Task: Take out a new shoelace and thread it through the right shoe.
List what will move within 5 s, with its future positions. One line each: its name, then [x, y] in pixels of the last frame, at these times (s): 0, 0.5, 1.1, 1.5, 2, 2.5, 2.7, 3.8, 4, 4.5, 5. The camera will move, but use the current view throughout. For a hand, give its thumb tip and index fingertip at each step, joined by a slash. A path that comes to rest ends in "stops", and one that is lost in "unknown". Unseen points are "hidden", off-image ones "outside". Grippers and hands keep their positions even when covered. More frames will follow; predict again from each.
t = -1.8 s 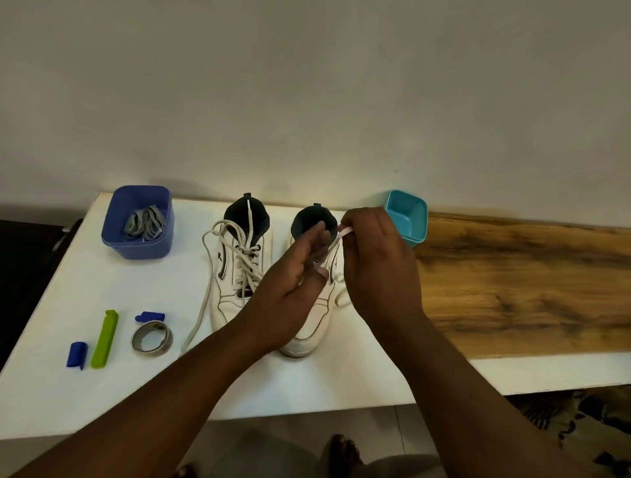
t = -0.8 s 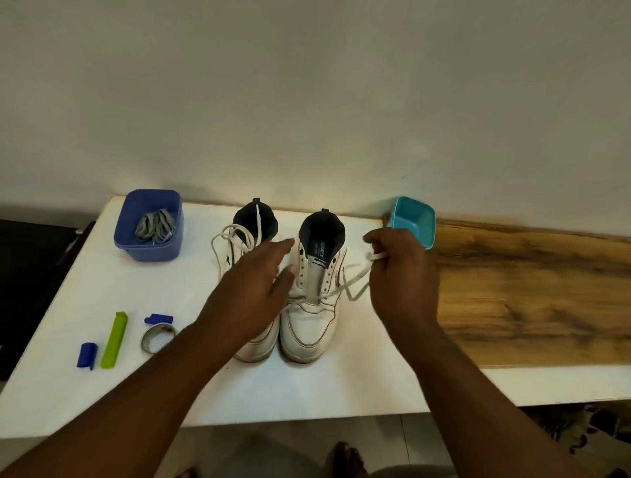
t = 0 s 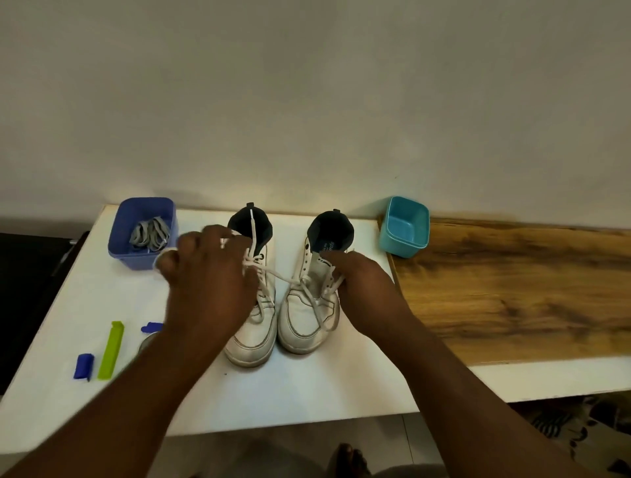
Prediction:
white shoelace: [291, 282] [295, 284] [311, 261] [301, 291] [291, 289] [313, 306] [315, 305] [243, 263] [241, 263] stops
left hand: [246, 265]/[243, 244] [289, 256]/[311, 272] [270, 270]/[292, 277] [285, 249]/[292, 268] [279, 260]/[291, 265] [314, 279]/[318, 280] [314, 287]/[317, 286] [306, 307]/[311, 294] [313, 294]/[312, 290] [324, 286]/[319, 285] [326, 285]/[321, 286]
right hand: [343, 281]/[323, 254] [319, 301]/[304, 309] [337, 266]/[333, 266] [321, 273]/[313, 264] [309, 284]/[304, 264] [334, 283]/[334, 297] [335, 285]/[332, 296] [332, 285]/[331, 297] [333, 284]/[332, 297] [338, 287]/[334, 296] [343, 293]/[339, 300]

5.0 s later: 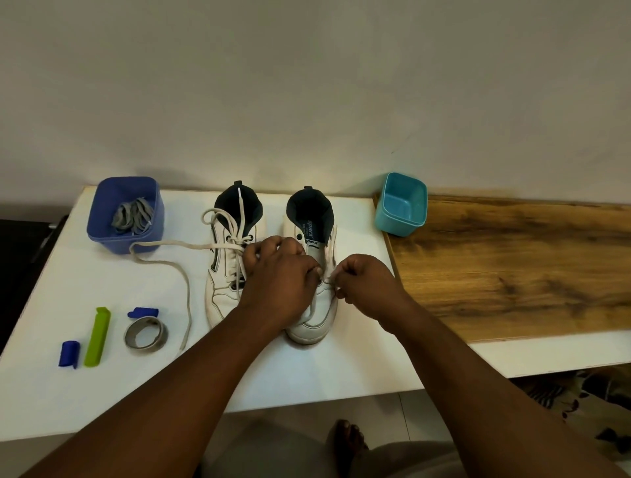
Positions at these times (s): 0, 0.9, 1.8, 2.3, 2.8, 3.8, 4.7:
white shoelace: [225, 246] [330, 259] [319, 273] [341, 249] [338, 267] [339, 255] [317, 274]
left hand: [319, 266]/[315, 268] [339, 302]/[313, 270] [326, 315]/[304, 267] [326, 311]/[302, 267] [322, 309]/[295, 268] [318, 298]/[299, 251] [302, 275]/[302, 258]
right hand: [338, 274]/[334, 281] [328, 252]/[339, 253] [320, 286]/[325, 279] [379, 217]/[378, 214] [347, 231]/[342, 205] [344, 239]/[344, 246] [327, 262]/[324, 249]

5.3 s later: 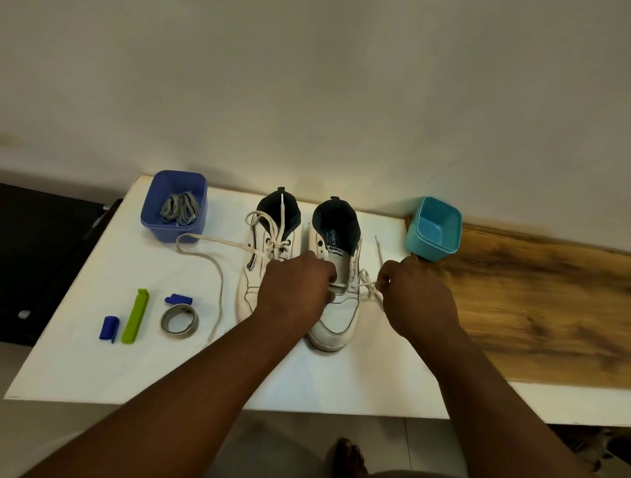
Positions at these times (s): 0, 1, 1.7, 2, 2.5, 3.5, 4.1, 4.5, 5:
white shoelace: [363, 286] [348, 293] [511, 222] hidden hidden hidden hidden hidden hidden
white sneaker with dark lining: [334, 277] [363, 325] [363, 325] [363, 325] [363, 325] [363, 325] [363, 325] hidden hidden
left hand: [334, 284]/[334, 270] [324, 165]/[354, 160] unknown
right hand: [386, 281]/[383, 279] [356, 287]/[358, 298] outside unknown

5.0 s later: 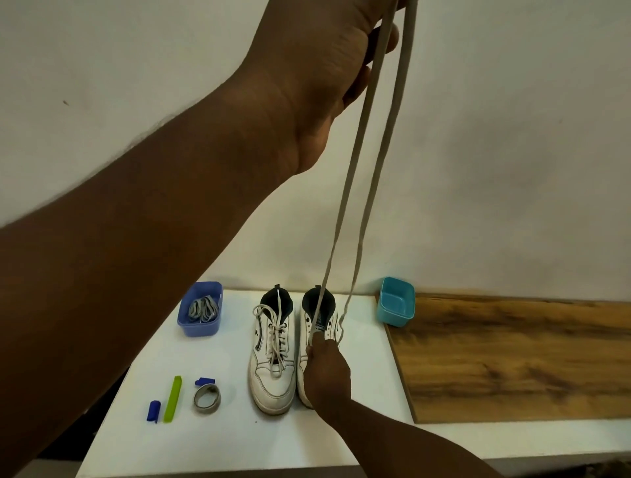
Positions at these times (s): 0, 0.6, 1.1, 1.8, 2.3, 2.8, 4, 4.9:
white shoelace: hidden hidden hidden hidden [329, 284] [339, 357] [326, 343] [324, 348]

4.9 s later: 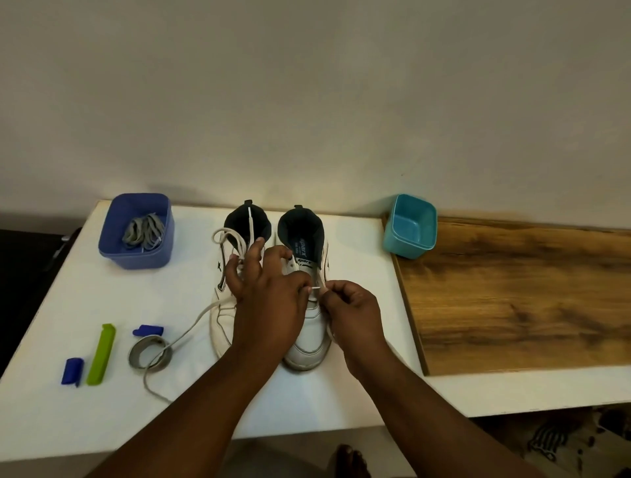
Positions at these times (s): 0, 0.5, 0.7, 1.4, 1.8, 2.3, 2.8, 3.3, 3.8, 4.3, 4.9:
white shoelace: [314, 289] [315, 292] [317, 293] [349, 287] [313, 296] [311, 300] [321, 295] [330, 297] [325, 291] [324, 293] [320, 292]
left hand: [302, 285]/[302, 288] [301, 286]/[299, 287] [304, 289]/[300, 288] [331, 304]/[306, 285] [311, 315]/[289, 284] [308, 318]/[293, 285] [308, 318]/[292, 286] [317, 324]/[295, 284] [316, 329]/[292, 286] [312, 332]/[292, 284] [307, 339]/[287, 289]
right hand: [324, 292]/[318, 288] [325, 291]/[318, 288] [323, 291]/[317, 289] [403, 263]/[395, 262] [318, 291]/[317, 291] [321, 291]/[318, 287] [326, 293]/[325, 294] [337, 284]/[339, 267] [348, 283]/[347, 272] [333, 286]/[333, 277] [331, 290]/[334, 285]

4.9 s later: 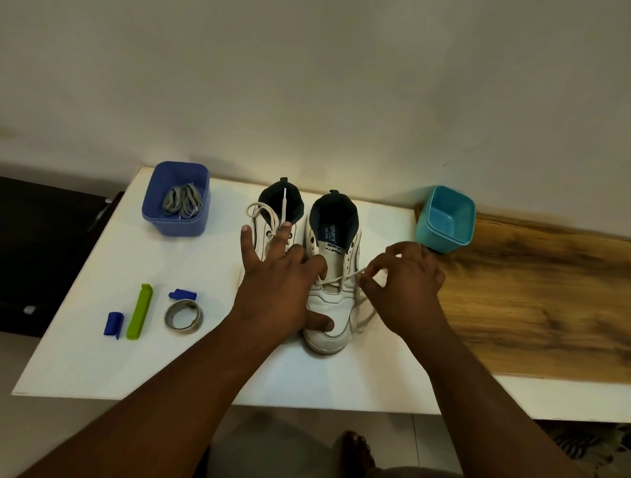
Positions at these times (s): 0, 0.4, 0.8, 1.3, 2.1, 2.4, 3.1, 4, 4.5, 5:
white shoelace: [350, 276] [353, 281] [379, 306] [359, 227] [322, 311] [332, 314] [317, 324] [320, 316] [330, 316] [327, 306]
left hand: [336, 319]/[319, 269] [348, 299]/[336, 253] [348, 271]/[346, 256] [300, 239]/[312, 209] [327, 242]/[339, 245] [357, 284]/[368, 288] [328, 251]/[309, 270] [315, 271]/[320, 271] [308, 254]/[312, 260] [269, 201]/[279, 210]
right hand: [361, 275]/[365, 270] [357, 283]/[357, 283] [354, 258]/[366, 267] [431, 220]/[417, 225] [364, 239]/[347, 244] [360, 241]/[350, 237] [337, 271]/[331, 276] [332, 277]/[319, 271] [355, 263]/[351, 259] [355, 270]/[338, 246]

